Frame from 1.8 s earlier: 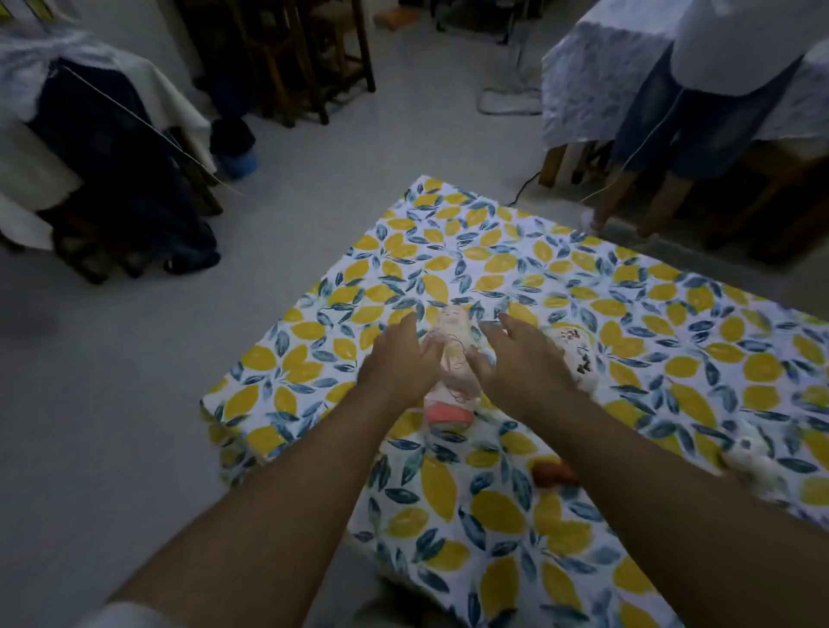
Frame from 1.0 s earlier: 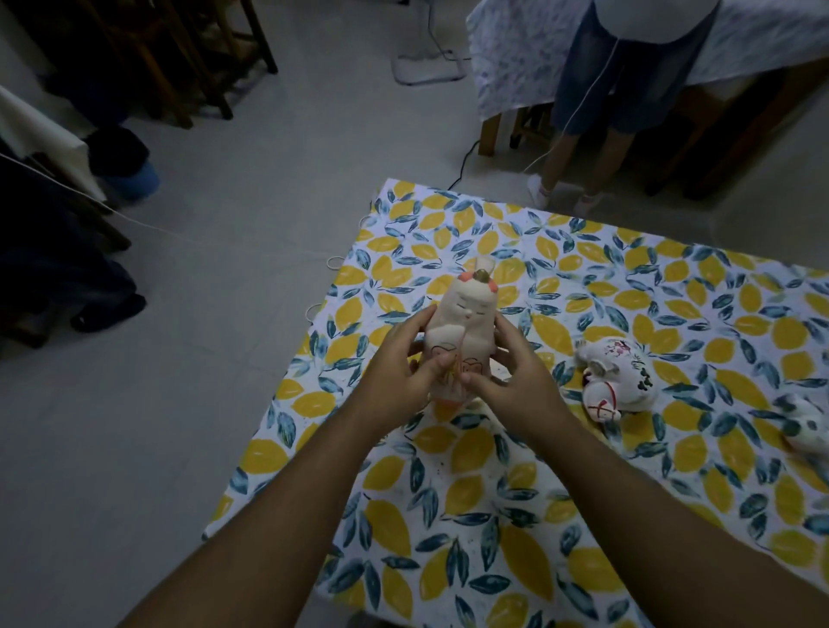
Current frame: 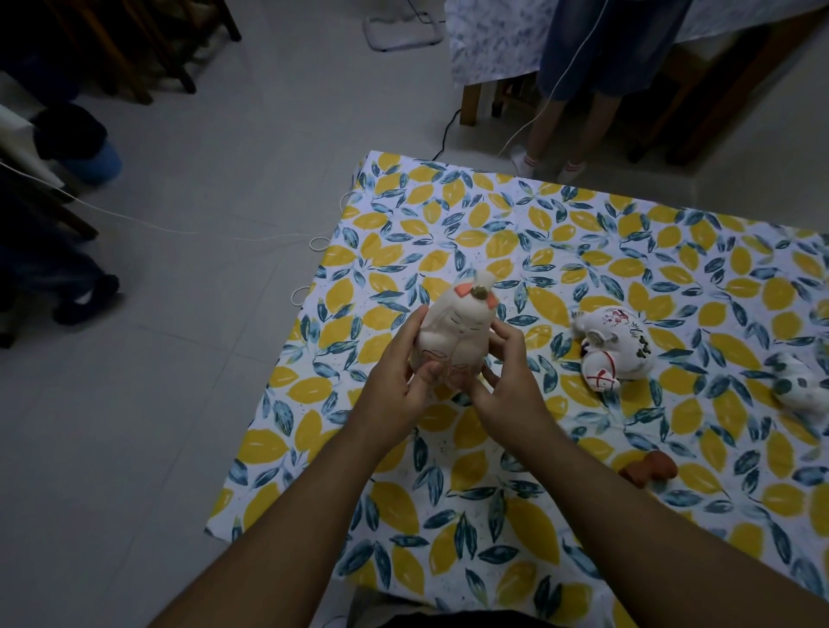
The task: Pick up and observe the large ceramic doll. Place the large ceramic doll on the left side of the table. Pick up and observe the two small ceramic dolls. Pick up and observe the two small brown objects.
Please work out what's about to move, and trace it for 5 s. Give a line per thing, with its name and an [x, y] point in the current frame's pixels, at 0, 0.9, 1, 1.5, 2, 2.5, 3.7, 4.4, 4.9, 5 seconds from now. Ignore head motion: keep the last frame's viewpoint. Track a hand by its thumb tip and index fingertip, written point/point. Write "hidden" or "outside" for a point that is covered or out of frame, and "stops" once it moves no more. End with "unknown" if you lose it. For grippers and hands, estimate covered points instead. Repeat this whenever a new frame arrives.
white painted ceramic cat doll: [613, 347] [613, 347] [613, 347] [613, 347] [653, 326] [618, 352] [572, 377] stops
tiny white ceramic doll: [799, 385] [799, 385] [799, 385] [799, 385] [772, 374] [676, 377] [668, 406] stops
small brown figurine: [649, 469] [649, 469] [649, 469] [649, 469] [649, 469] [649, 469] hidden [794, 481] [777, 429] [770, 434]
small brown figurine: hidden hidden outside outside outside outside outside outside outside [824, 448]
left hand: [441, 356]/[423, 305] [506, 410]/[473, 358] [563, 426]/[529, 372] [643, 359]/[606, 329] [684, 340]/[626, 281] [626, 374]/[615, 323] [700, 467]/[666, 423] [807, 497]/[794, 462] [788, 445]/[779, 415] [781, 446]/[774, 414]
right hand: [455, 374]/[480, 321] [551, 392]/[562, 341] [596, 402]/[605, 349] [784, 388]/[790, 360] [762, 376]/[767, 350] [667, 389]/[672, 346] [795, 458]/[801, 431] outside outside/[818, 428] [826, 461]/[809, 433]

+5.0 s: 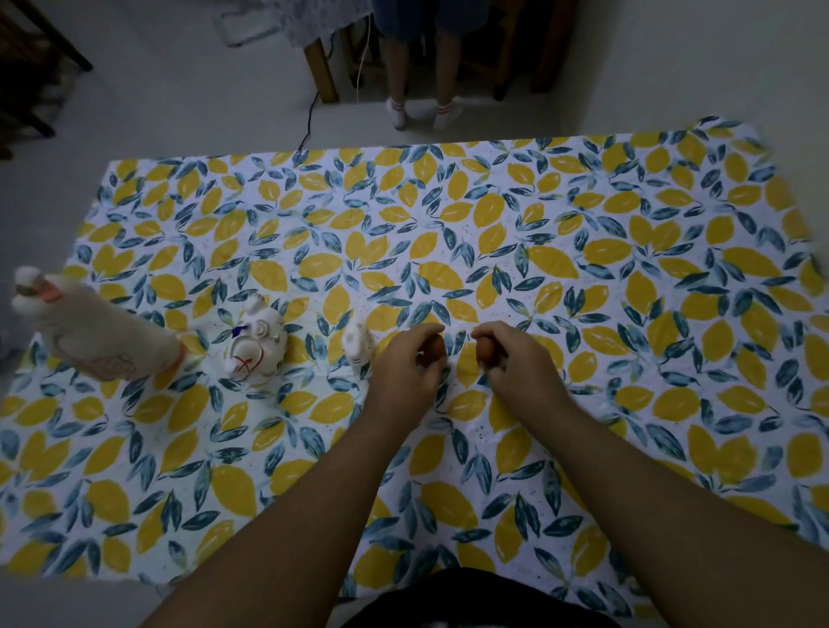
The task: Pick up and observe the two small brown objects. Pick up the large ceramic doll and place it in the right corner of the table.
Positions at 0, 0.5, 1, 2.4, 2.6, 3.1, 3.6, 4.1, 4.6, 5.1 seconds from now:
large cream ceramic doll: [98, 331] [98, 331] [98, 331] [65, 317] [14, 289] [419, 210] [809, 161] [818, 149] [816, 151] [796, 163]
small brown figurine: [487, 350] [490, 352] [436, 357] stops
left hand: [442, 358]/[438, 329] [441, 358]/[438, 329] [400, 346]/[384, 307] [39, 343]/[15, 283] outside [367, 161]/[406, 127] [785, 120]/[827, 106] [804, 111]/outside [796, 120]/[814, 108] [646, 176]/[630, 149]
right hand: [491, 361]/[475, 338] [496, 361]/[480, 335] [432, 348]/[447, 306] [42, 347]/[47, 282] outside [395, 263]/[475, 184] [799, 161]/outside [784, 164]/outside [779, 175]/outside [666, 217]/[699, 186]

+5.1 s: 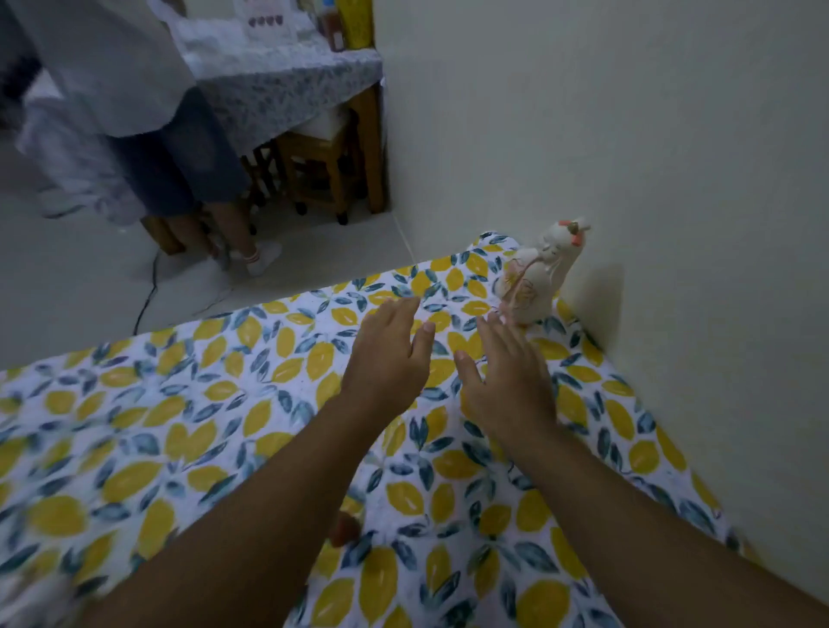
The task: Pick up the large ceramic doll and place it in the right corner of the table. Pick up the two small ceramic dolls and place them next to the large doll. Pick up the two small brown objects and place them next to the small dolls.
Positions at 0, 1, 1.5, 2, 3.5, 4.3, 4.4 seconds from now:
white painted ceramic cat doll: [34, 602] [37, 615] [253, 444] [524, 365] [545, 356] stops
tiny white ceramic doll: hidden [165, 593] [305, 473] [565, 409] [567, 418] stops
small brown figurine: [276, 552] [276, 552] [276, 552] hidden hidden [314, 551] [341, 546]
small brown figurine: [345, 528] [345, 528] [345, 528] hidden hidden [381, 529] [419, 525]
left hand: [416, 329]/[403, 303] outside [242, 481]/[230, 421] [527, 382]/[526, 349] [370, 463]/[346, 415] [315, 557]/[318, 522] [368, 544]/[371, 508]
right hand: [448, 355]/[468, 319] [163, 605]/[157, 544] [274, 502]/[307, 436] [544, 413]/[564, 390] [407, 469]/[402, 429] [363, 544]/[365, 501] [413, 539]/[416, 500]

